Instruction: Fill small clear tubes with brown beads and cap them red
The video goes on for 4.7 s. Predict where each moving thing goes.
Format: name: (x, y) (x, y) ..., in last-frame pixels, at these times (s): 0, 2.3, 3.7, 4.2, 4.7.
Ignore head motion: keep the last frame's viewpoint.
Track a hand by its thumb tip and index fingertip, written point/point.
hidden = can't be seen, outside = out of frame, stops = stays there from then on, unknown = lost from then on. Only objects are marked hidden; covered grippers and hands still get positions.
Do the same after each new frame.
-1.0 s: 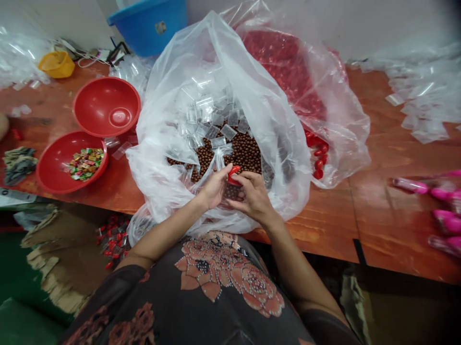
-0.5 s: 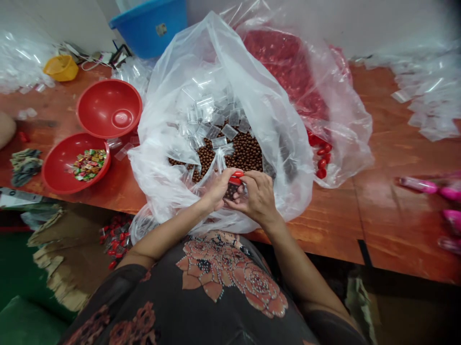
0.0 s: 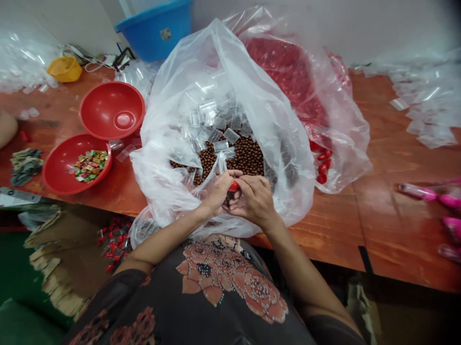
small clear tube: hidden (239, 171) (251, 162) (250, 164) (255, 171)
red cap: hidden (316, 165) (335, 177) (326, 157) (271, 165)
left hand: (239, 176)/(243, 173) (242, 167)/(240, 169) (254, 165)/(250, 156) (253, 168)/(251, 157) (254, 176)/(257, 165)
right hand: (227, 204)/(232, 181) (311, 167)/(313, 162) (330, 170)/(330, 168) (329, 168)/(335, 157) (273, 172)/(271, 161)

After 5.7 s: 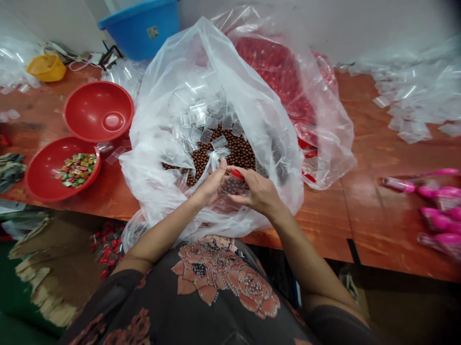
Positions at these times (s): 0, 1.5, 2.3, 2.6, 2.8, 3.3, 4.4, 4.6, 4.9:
small clear tube: (233, 185) (225, 185) (228, 190) (225, 194) (179, 173) (157, 176) (120, 181) stops
red cap: (236, 173) (227, 177) (229, 179) (223, 185) (170, 164) hidden hidden hidden hidden
left hand: (229, 157)/(242, 170) (222, 159)/(236, 178) (227, 163)/(233, 183) (225, 171)/(235, 173) (163, 158)/(176, 159) (118, 146)/(122, 146) (244, 169)/(237, 170) (251, 168)/(243, 166) (248, 169)/(243, 163)
right hand: (230, 193)/(232, 168) (230, 175)/(224, 172) (221, 200)/(228, 171) (216, 202)/(219, 175) (225, 195)/(233, 164) (299, 164)/(298, 163) (323, 173)/(329, 165) (331, 175)/(343, 166) (333, 173)/(338, 169)

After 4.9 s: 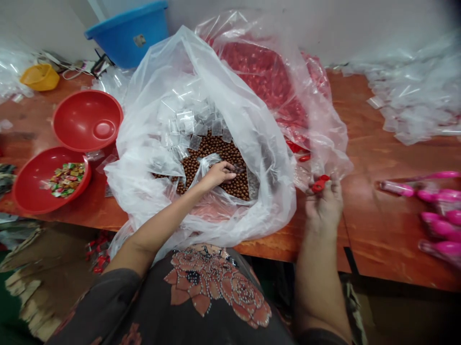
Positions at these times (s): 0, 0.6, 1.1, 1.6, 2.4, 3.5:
small clear tube: (231, 172) (231, 176) (222, 193) (217, 204) (210, 202) (210, 205)
red cap: (320, 183) (307, 186) (229, 188) (221, 190) (214, 188) (211, 192)
left hand: (239, 176)/(234, 170) (233, 182)/(231, 170) (228, 198)/(233, 184) (214, 174)/(234, 182) (210, 174)/(229, 175) (212, 177)/(226, 178)
right hand: (325, 179)/(330, 175) (314, 185)/(320, 186) (242, 193)/(236, 179) (218, 208)/(223, 184) (231, 184)/(234, 173) (203, 213)/(204, 184)

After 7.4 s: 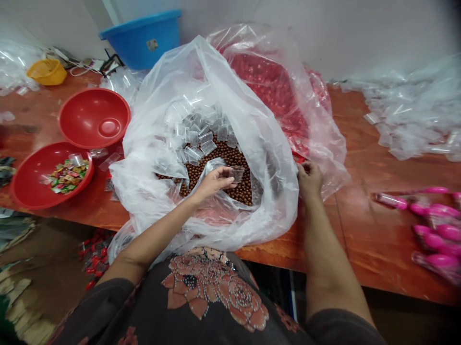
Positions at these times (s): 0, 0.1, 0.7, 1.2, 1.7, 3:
small clear tube: (235, 174) (234, 177) (232, 185) (230, 191) (228, 191) (221, 206)
red cap: hidden (304, 160) (275, 171) (237, 178) (231, 180) (220, 191)
left hand: (238, 178)/(234, 173) (234, 180)/(230, 174) (233, 192)/(236, 179) (228, 198)/(232, 187) (227, 200)/(231, 188) (206, 172)/(229, 188)

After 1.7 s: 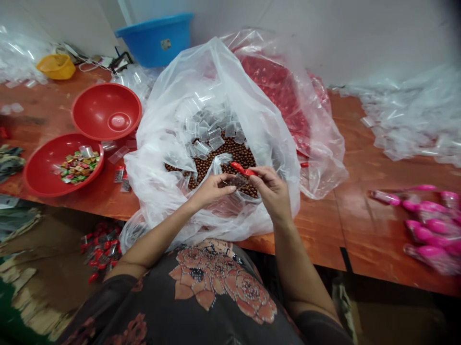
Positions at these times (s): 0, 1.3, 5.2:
small clear tube: (238, 181) (232, 194) hidden
red cap: (242, 170) (231, 181) hidden
left hand: (237, 188)/(240, 179) (219, 161)/(239, 178) (251, 174)/(248, 171)
right hand: (251, 176)/(248, 169) (228, 204)/(232, 182) (315, 175)/(320, 176)

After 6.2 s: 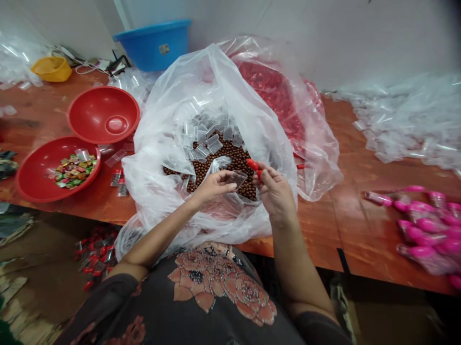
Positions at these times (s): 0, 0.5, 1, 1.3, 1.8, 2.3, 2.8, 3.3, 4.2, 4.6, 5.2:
small clear tube: (238, 179) (237, 184) (237, 187) (239, 191) (236, 192) (238, 195) (227, 205) (226, 206) hidden hidden hidden
red cap: (254, 167) (242, 175) (254, 175) (247, 175) (236, 180) (238, 183) (231, 194) (228, 197) (118, 135) hidden hidden
left hand: (241, 187)/(241, 177) (237, 191)/(240, 182) (235, 193)/(238, 185) (237, 198)/(242, 189) (237, 199)/(242, 190) (241, 199)/(243, 193) (232, 184)/(242, 193) (230, 186)/(236, 188) (132, 135)/(132, 133) (217, 148)/(218, 153) (230, 170)/(232, 170)
right hand: (260, 171)/(258, 165) (246, 183)/(246, 167) (251, 181)/(253, 167) (253, 182)/(252, 168) (247, 195)/(243, 182) (233, 206)/(247, 178) (227, 214)/(243, 187) (222, 217)/(225, 194) unknown

